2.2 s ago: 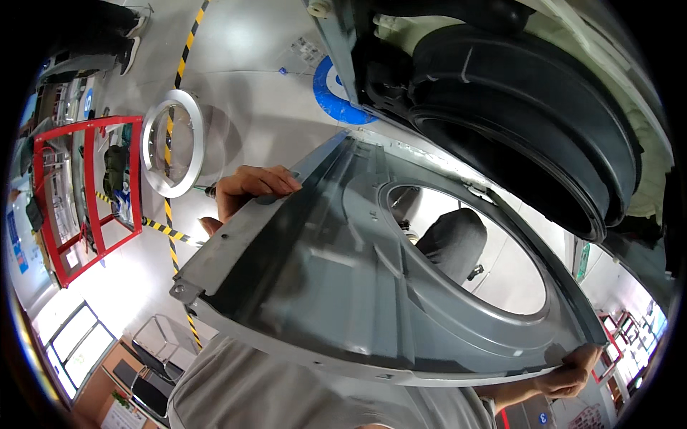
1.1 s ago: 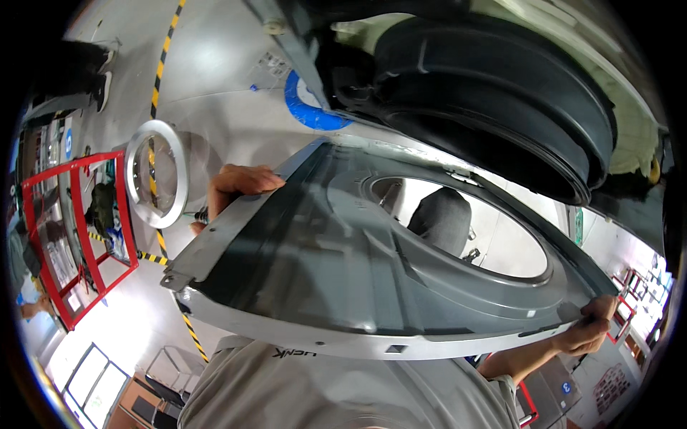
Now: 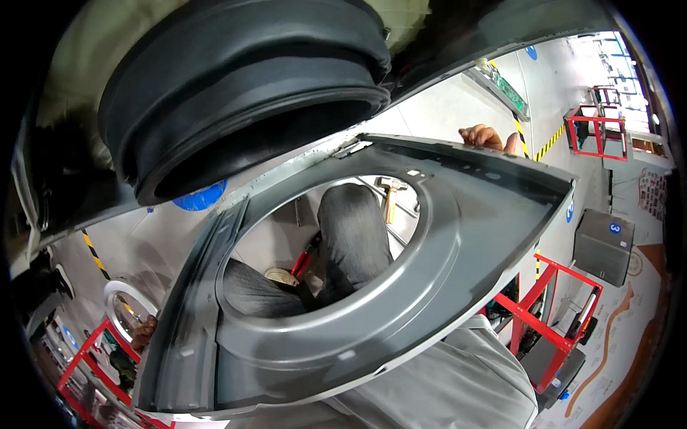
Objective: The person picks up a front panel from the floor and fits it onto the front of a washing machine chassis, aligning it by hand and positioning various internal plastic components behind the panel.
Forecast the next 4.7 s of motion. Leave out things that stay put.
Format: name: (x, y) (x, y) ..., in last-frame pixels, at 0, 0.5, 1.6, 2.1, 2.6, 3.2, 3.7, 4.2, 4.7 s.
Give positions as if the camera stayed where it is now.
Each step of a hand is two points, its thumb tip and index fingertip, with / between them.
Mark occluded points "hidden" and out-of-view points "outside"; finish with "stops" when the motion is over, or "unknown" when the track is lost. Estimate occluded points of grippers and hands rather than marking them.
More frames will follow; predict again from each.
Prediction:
silver washing machine front panel: (365, 327) (408, 315) (298, 325) (371, 300) (395, 288) (399, 297) (348, 316) (235, 229) (189, 178)
left hand: (119, 349)/(126, 318) (115, 349)/(122, 318) (127, 360)/(140, 335) (115, 331)/(120, 299) (112, 317)/(119, 290) (108, 308)/(116, 284) (114, 330)/(119, 309) (101, 297)/(103, 282) (70, 270)/(72, 245)
right hand: (516, 136)/(483, 143) (512, 171)/(482, 185) (509, 139)/(483, 154) (510, 139)/(482, 152) (510, 145)/(482, 152) (510, 157)/(478, 159) (502, 150)/(477, 151) (486, 126)/(476, 110) (502, 100)/(490, 87)

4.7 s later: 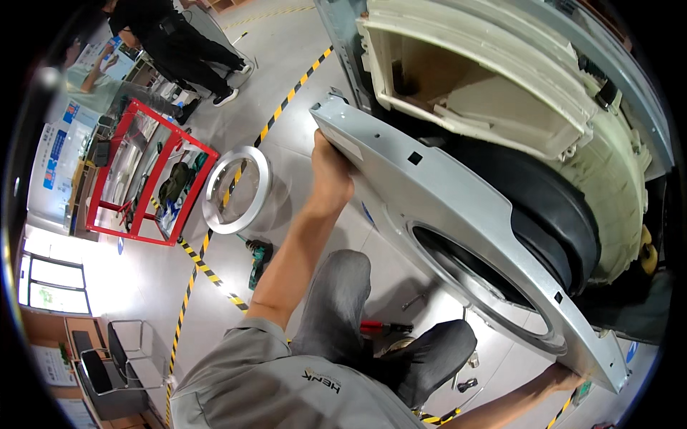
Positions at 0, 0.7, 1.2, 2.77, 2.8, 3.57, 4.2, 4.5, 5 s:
silver washing machine front panel: (462, 223) (493, 187) (504, 169) (571, 246) (571, 245) (579, 247) (567, 258) (537, 236) (511, 192)
left hand: (324, 123)/(343, 119) (314, 82)/(346, 72) (310, 62)/(338, 58) (283, 56)/(296, 49) (282, 56)/(296, 49) (289, 57)/(301, 50) (293, 62)/(304, 56) (324, 74)/(337, 67) (316, 80)/(337, 65)
right hand: (589, 362)/(591, 349) (610, 364)/(612, 348) (618, 356)/(620, 340) (619, 348)/(622, 328) (619, 349)/(622, 328) (624, 353)/(626, 333) (614, 353)/(616, 333) (602, 360)/(608, 344) (617, 343)/(621, 332)

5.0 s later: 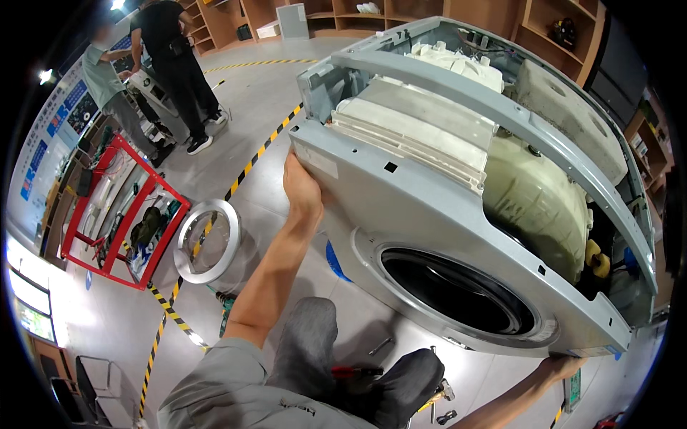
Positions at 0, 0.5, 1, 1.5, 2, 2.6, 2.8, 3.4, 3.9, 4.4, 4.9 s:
silver washing machine front panel: (456, 238) (458, 244) (459, 245) (460, 228) (454, 262) (449, 262) (456, 258) (473, 223) (472, 220) (449, 266) (448, 258)
left hand: (293, 150)/(311, 137) (281, 140)/(298, 132) (296, 154)/(313, 146) (292, 142)/(313, 123) (301, 171)/(320, 163) (299, 182)/(318, 168) (296, 170)/(317, 159) (290, 133)/(315, 118) (282, 133)/(307, 118) (290, 179)/(309, 172) (313, 183)/(330, 174)
right hand: (588, 344)/(590, 334) (597, 350)/(596, 340) (590, 346)/(589, 336) (594, 345)/(595, 335) (583, 357)/(585, 347) (578, 354)/(580, 343) (586, 355)/(588, 344) (606, 341)/(607, 330) (607, 339)/(607, 327) (586, 353)/(588, 341) (581, 348)/(582, 338)

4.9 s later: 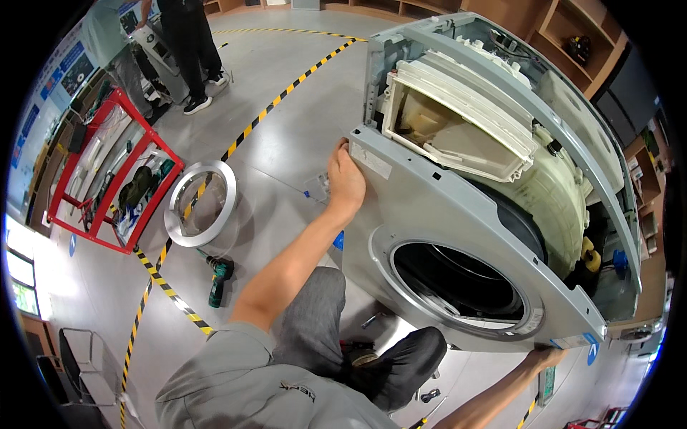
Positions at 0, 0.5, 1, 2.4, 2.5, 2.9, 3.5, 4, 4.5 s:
silver washing machine front panel: (462, 234) (470, 224) (472, 230) (484, 244) (487, 247) (497, 255) (498, 270) (495, 276) (494, 283)
left hand: (341, 146)/(355, 140) (340, 137)/(359, 129) (335, 139)/(357, 130) (341, 131)/(359, 120) (341, 130)/(354, 121) (336, 120)/(344, 114) (326, 120)/(332, 113) (316, 120)/(323, 113) (309, 117)/(319, 113)
right hand: (568, 337)/(569, 328) (581, 331)/(581, 323) (573, 332)/(575, 322) (569, 329)/(571, 319) (568, 330)/(569, 320) (564, 332)/(566, 321) (559, 336)/(558, 322) (556, 337)/(554, 325) (556, 342)/(555, 325)

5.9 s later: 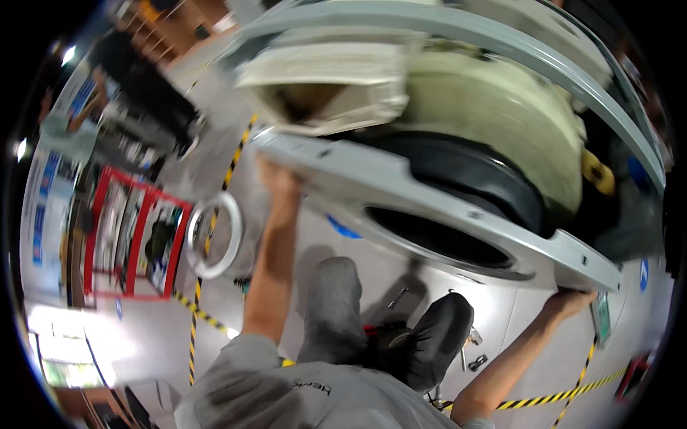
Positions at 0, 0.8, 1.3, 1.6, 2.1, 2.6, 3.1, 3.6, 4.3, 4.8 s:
silver washing machine front panel: (435, 214) (391, 195) (356, 191) (357, 187) (357, 190) (360, 190) (372, 194) (366, 197) (397, 210) (385, 213)
cream plastic detergent dispenser housing: (327, 84) (327, 84) (322, 85) (321, 81) (328, 83) (332, 88) (345, 93) (351, 87) (310, 81) (307, 82)
left hand: (270, 146)/(272, 136) (264, 153)/(297, 146) (264, 152)/(297, 146) (271, 149)/(299, 145) (263, 154)/(301, 148) (264, 153)/(301, 146) (274, 154)/(304, 149) (270, 155)/(301, 148) (268, 167)/(300, 159) (268, 162)/(295, 160)
right hand: (595, 282)/(594, 268) (411, 125)/(408, 101) (337, 131)/(329, 117) (336, 129)/(330, 117) (341, 135)/(334, 122) (344, 134)/(331, 119) (344, 140)/(342, 138) (338, 155)/(340, 146) (353, 93)/(338, 59) (352, 87)/(337, 62)

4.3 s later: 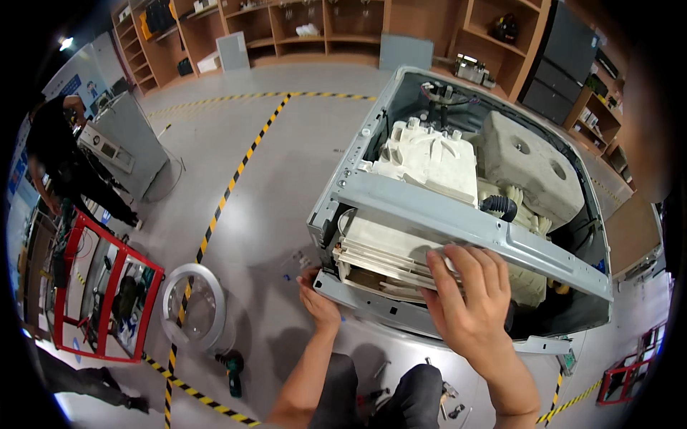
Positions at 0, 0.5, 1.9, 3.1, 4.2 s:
silver washing machine front panel: (413, 324) (406, 328) (425, 316) (476, 330) (422, 309)
left hand: (297, 282)/(321, 272) (303, 282)/(318, 273) (291, 275)/(305, 259) (294, 260)/(299, 242) (305, 264)/(314, 255)
right hand: (440, 283)/(440, 261) (437, 276)/(434, 257) (480, 316)/(508, 297) (546, 347)/(543, 334) (558, 356)/(557, 338)

